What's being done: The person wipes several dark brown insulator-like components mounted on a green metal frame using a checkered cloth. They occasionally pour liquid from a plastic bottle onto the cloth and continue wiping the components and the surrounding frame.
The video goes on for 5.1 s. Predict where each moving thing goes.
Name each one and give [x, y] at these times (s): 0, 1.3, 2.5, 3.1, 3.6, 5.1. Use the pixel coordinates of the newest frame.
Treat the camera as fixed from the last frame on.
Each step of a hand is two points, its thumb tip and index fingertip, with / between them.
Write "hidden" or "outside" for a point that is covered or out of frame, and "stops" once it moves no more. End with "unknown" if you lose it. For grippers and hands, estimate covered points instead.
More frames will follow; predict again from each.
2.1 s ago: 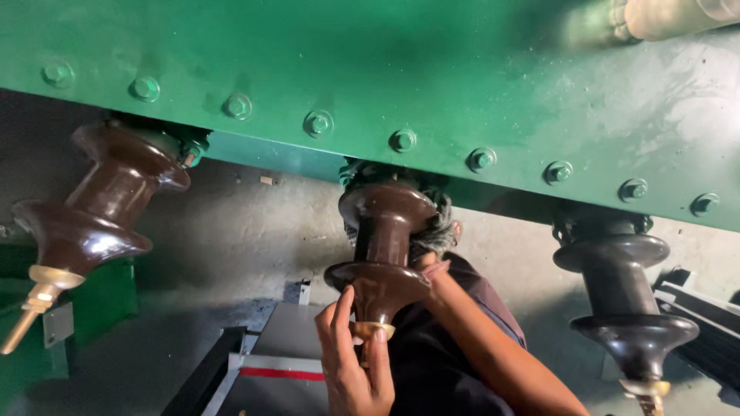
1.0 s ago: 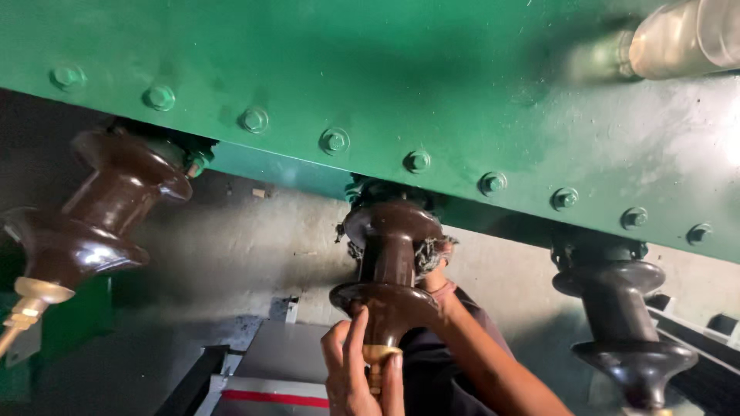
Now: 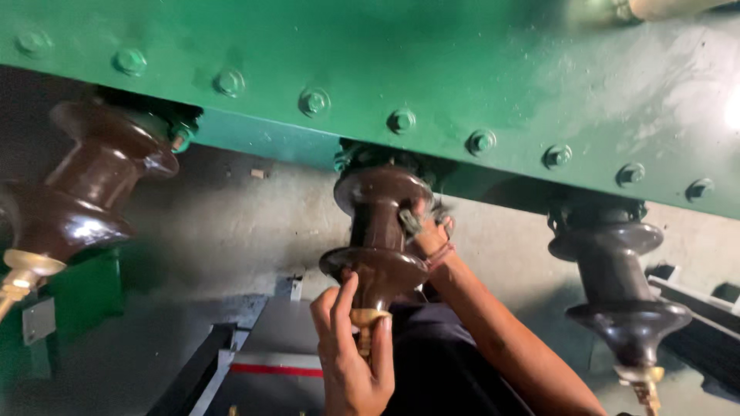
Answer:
black and white checkered cloth: [421, 220] [434, 212] [360, 285] [342, 159] [437, 280] [409, 154]
left hand: [386, 315]/[352, 268] [400, 304]/[365, 259] [340, 240]/[354, 236] [428, 181]/[414, 169] [398, 214]/[400, 212] [347, 125]/[340, 129]
right hand: [421, 198]/[388, 199] [427, 234]/[437, 222] [405, 332]/[404, 287] [605, 303]/[638, 280] [616, 303]/[654, 281] [561, 313]/[572, 299]

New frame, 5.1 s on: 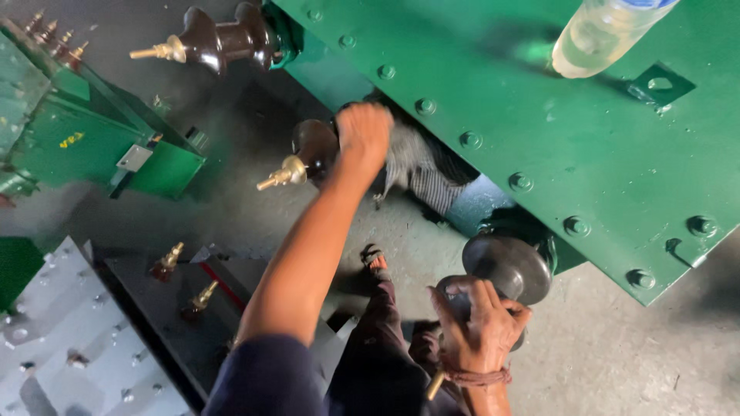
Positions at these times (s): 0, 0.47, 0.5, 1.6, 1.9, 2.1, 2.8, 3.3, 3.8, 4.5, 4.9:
black and white checkered cloth: [419, 168] [409, 192] [398, 203] [411, 157] [414, 172] [417, 161] [391, 213] [402, 179] [332, 122] [360, 155] [340, 149]
left hand: [385, 118]/[381, 122] [379, 143]/[361, 121] [377, 152]/[358, 125] [386, 118]/[381, 118] [393, 127]/[379, 116] [398, 121]/[374, 106] [362, 197]/[353, 202] [340, 188]/[353, 171] [338, 155]/[339, 164] [364, 169]/[370, 175] [322, 170]/[336, 170]
right hand: [434, 294]/[449, 288] [434, 294]/[452, 293] [434, 294]/[451, 292] [435, 293]/[451, 293] [434, 297]/[456, 293] [432, 296]/[451, 293] [434, 290]/[449, 287] [452, 341]/[450, 310] [487, 340]/[508, 350] [504, 358]/[517, 357] [465, 353]/[463, 310]

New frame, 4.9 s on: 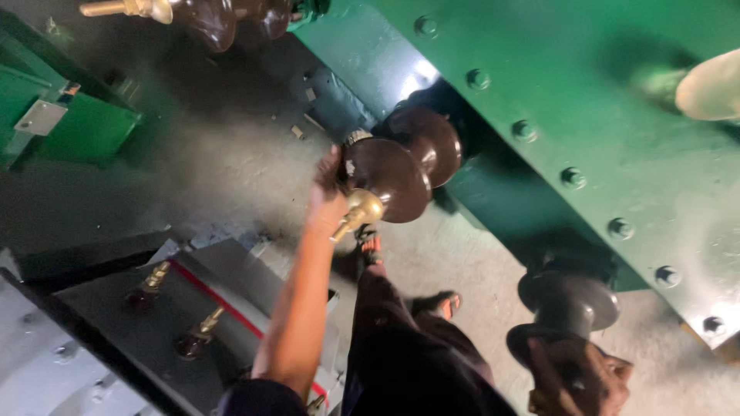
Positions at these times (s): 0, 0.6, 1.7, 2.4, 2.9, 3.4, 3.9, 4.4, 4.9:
black and white checkered cloth: [356, 139] [429, 254] outside [502, 356] [487, 310] [501, 286] [581, 364] [524, 363] [434, 319]
left hand: [335, 164]/[350, 163] [407, 269]/[411, 252] outside [545, 362]/[530, 343] [538, 298]/[519, 284] [526, 273]/[520, 258] [543, 351]/[561, 326] [482, 315]/[478, 313] [554, 328]/[567, 308]
right hand: [529, 385]/[534, 348] [501, 323]/[519, 320] outside outside/[530, 397] [530, 340]/[524, 332] [587, 381]/[562, 362] [593, 389]/[571, 355] [567, 404]/[554, 370] [673, 263]/[704, 266]

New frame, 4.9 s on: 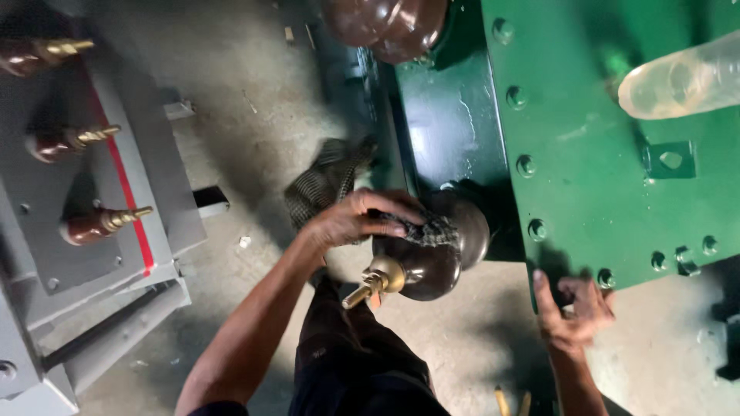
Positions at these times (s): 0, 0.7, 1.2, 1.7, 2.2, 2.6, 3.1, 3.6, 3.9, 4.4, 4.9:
black and white checkered cloth: [330, 185] [423, 238] [376, 274] [402, 235] [371, 286] [376, 270] [391, 238] [365, 208] [432, 221] [386, 280] [326, 259]
left hand: [431, 245]/[452, 233] [389, 239]/[415, 254] [414, 295]/[412, 276] [443, 225]/[391, 197] [412, 194]/[363, 182] [386, 282]/[368, 259] [436, 232]/[457, 194] [458, 290]/[464, 261] [422, 219]/[417, 200] [365, 286]/[360, 260] [392, 187]/[363, 160]
right hand: [541, 275]/[561, 287] [567, 287]/[573, 283] [530, 277]/[542, 268] [514, 237]/[544, 206] [509, 238]/[533, 222] [526, 252]/[543, 245] [542, 272]/[556, 260] [554, 272]/[580, 260] [542, 259]/[566, 251] [505, 249]/[531, 237] [501, 248]/[526, 236]

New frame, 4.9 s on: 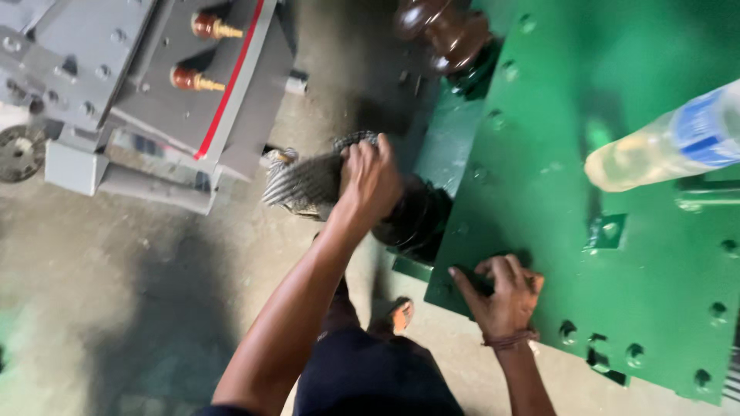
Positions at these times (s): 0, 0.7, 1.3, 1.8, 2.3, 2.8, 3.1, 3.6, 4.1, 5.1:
black and white checkered cloth: [310, 181] [431, 313] [520, 291] [532, 284] [532, 284] [532, 284] [528, 310] [498, 365] [272, 377] outside
clear plastic bottle with blue label: [671, 142] [701, 100] [696, 409] [573, 409] [566, 400] outside outside [576, 410] [469, 372] [410, 375]
white bottle cap: hidden outside outside outside outside [618, 293] stops
left hand: [388, 163]/[380, 134] [396, 276]/[410, 245] [554, 231]/[562, 195] outside outside [582, 259]/[598, 252] [542, 208]/[547, 197] [482, 255]/[484, 231] [329, 278]/[337, 276] [324, 301]/[337, 283]
right hand: [454, 271]/[480, 273] [631, 115]/outside outside/[684, 381] [542, 404]/[599, 355] [518, 398]/[597, 382] outside outside outside/[588, 391] [440, 397]/[495, 347] outside/[438, 342]

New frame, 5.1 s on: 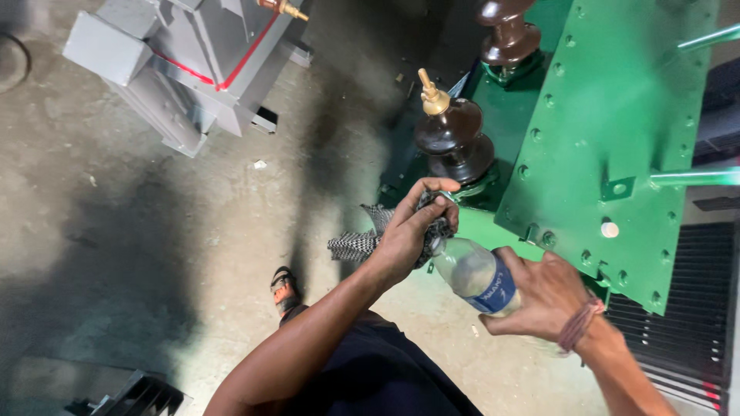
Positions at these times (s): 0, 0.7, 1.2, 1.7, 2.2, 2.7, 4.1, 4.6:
black and white checkered cloth: [372, 235] [381, 236] [419, 227] [594, 245] [546, 230] [698, 278] [481, 303] [477, 229]
clear plastic bottle with blue label: [479, 276] [507, 272] [508, 289] [522, 334] [560, 347] [544, 315] [647, 168] [620, 180]
white bottle cap: [609, 229] [609, 229] [609, 229] [609, 229] [611, 256] [613, 287] hidden hidden
left hand: [443, 198]/[456, 186] [456, 194]/[470, 189] [490, 199]/[504, 198] [588, 237]/[563, 238] [565, 234]/[575, 220] [623, 300]/[623, 281] [429, 247]/[446, 210] [432, 201]/[422, 183]
right hand: [485, 323]/[497, 255] [530, 324]/[540, 254] [509, 337]/[538, 268] [493, 341]/[527, 316] [535, 350]/[580, 340] [537, 333]/[575, 304] [636, 188]/[677, 172] [625, 208]/[645, 224]

